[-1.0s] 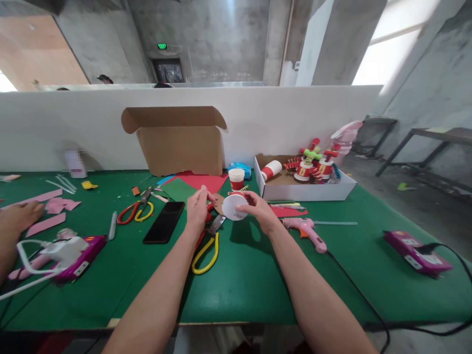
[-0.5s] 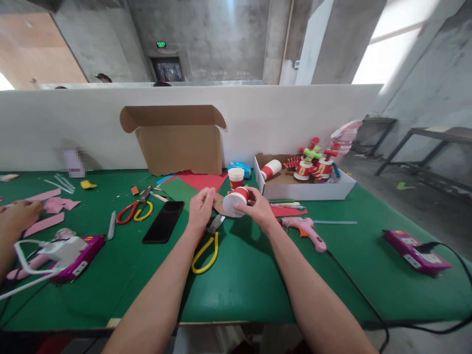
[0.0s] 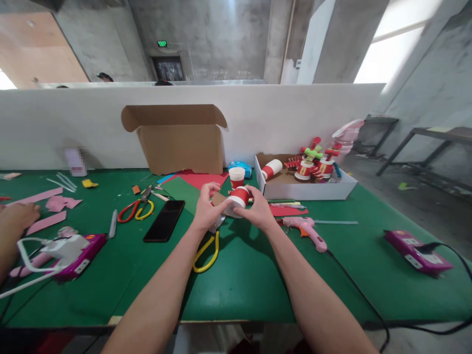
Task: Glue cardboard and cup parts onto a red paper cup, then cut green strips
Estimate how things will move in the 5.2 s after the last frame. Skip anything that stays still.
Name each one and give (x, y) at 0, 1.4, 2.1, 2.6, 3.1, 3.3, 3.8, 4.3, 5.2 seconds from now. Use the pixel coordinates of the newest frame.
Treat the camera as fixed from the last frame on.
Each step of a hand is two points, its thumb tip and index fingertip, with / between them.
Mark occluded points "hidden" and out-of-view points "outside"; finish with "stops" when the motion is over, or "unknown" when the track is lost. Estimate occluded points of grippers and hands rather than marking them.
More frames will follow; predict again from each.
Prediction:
left hand: (230, 199)/(219, 190) (231, 212)/(230, 182) (229, 205)/(226, 179) (231, 207)/(227, 180) (233, 209)/(229, 180) (231, 207)/(227, 179) (230, 206)/(227, 179) (231, 207)/(227, 179) (235, 211)/(230, 181)

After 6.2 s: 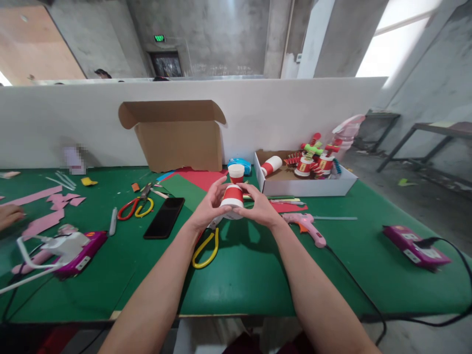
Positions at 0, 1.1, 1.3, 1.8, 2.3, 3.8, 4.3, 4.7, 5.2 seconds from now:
red paper cup with white disc base: (232, 199) (232, 199) (232, 199) (232, 198) (232, 198) (225, 189) (235, 191) (233, 193) (229, 191)
left hand: (232, 206)/(228, 176) (232, 207)/(228, 178) (233, 206)/(228, 178) (232, 204)/(228, 177) (233, 204)/(229, 179) (235, 201)/(217, 171) (243, 211)/(239, 186) (233, 197)/(221, 176) (227, 194)/(219, 178)
right hand: (233, 209)/(234, 184) (233, 210)/(234, 184) (233, 209)/(234, 184) (233, 209)/(234, 184) (232, 209)/(234, 184) (248, 182)/(235, 187) (251, 183)/(231, 194) (250, 184)/(235, 190) (250, 183)/(236, 187)

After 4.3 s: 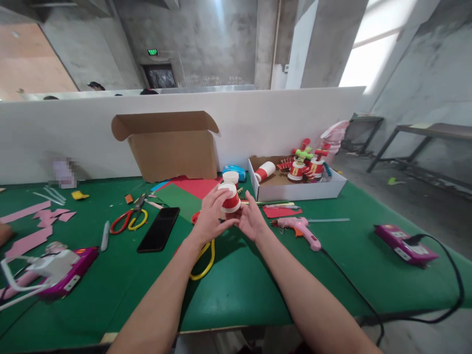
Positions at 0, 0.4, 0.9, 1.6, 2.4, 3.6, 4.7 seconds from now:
left hand: (238, 218)/(233, 193) (228, 205)/(216, 184) (222, 201)/(214, 186) (227, 208)/(222, 186) (222, 203)/(217, 185) (223, 202)/(215, 187) (225, 205)/(216, 185)

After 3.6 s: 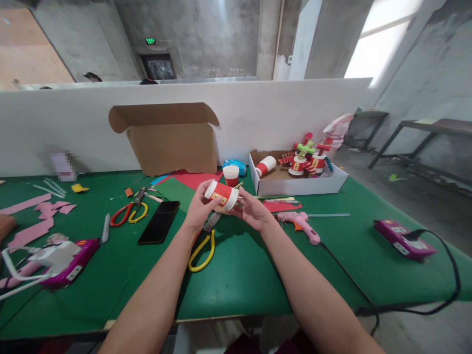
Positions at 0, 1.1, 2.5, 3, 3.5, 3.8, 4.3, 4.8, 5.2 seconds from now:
red paper cup with white disc base: (222, 195) (222, 194) (228, 199) (228, 200) (240, 208) (252, 213) (249, 209) (251, 214) (251, 214)
left hand: (222, 196)/(215, 181) (225, 199)/(216, 179) (227, 197)/(223, 184) (223, 195)/(221, 187) (217, 187)/(222, 190) (210, 186)/(213, 186) (225, 191)/(226, 186) (239, 195)/(240, 191) (252, 217)/(259, 202)
right hand: (238, 187)/(230, 191) (238, 189)/(230, 194) (227, 198)/(236, 186) (227, 195)/(234, 186) (235, 213)/(235, 197) (249, 217)/(246, 198) (250, 216)/(244, 199) (249, 192)/(245, 183) (279, 185)/(276, 180)

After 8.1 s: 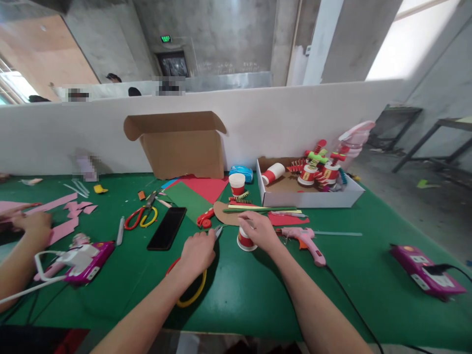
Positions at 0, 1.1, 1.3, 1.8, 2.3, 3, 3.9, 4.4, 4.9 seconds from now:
red paper cup with white disc base: (246, 238) (245, 229) (244, 233) (241, 229) (241, 229) (240, 230) (240, 230) (241, 230) (246, 233)
open red paper cup: (237, 184) (237, 184) (237, 184) (240, 184) (250, 177) (272, 183) (289, 182) (289, 182) (286, 185)
left hand: (206, 248)/(211, 238) (228, 217)/(228, 213) (227, 213)/(228, 212) (237, 184)/(239, 180) (247, 179)/(249, 179) (266, 176)/(268, 172) (253, 183)/(254, 187) (270, 175)/(270, 173) (287, 180)/(285, 175)
right hand: (239, 219)/(236, 219) (241, 239)/(235, 218) (240, 241)/(234, 220) (231, 243)/(231, 209) (231, 241)/(229, 212) (233, 239)/(230, 215) (231, 240)/(229, 216) (230, 241)/(230, 217) (231, 239)/(228, 224)

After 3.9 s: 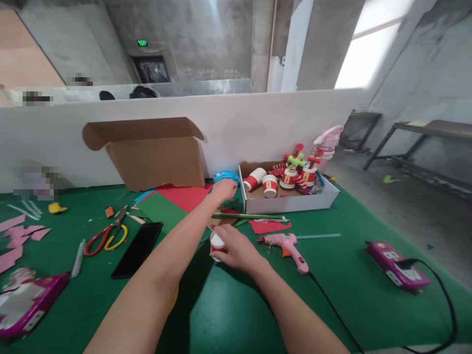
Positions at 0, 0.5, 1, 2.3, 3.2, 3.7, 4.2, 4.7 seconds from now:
red paper cup with white disc base: (218, 245) (218, 245) (224, 249) (218, 246) (217, 247) (218, 245) (218, 247) (241, 219)
open red paper cup: (270, 186) (270, 186) (268, 189) (257, 181) (256, 188) (254, 188) stops
left hand: (234, 190)/(236, 193) (251, 180)/(252, 179) (269, 184)/(266, 179) (253, 186)/(251, 188) (250, 192)/(251, 193) (249, 197)/(250, 194) (243, 194)/(248, 188) (204, 211)/(210, 211)
right hand: (211, 255)/(208, 228) (210, 256)/(210, 229) (212, 254)/(207, 237) (210, 257)/(209, 227) (209, 258)/(209, 233) (209, 259)/(208, 229) (212, 257)/(210, 223) (237, 216)/(247, 205)

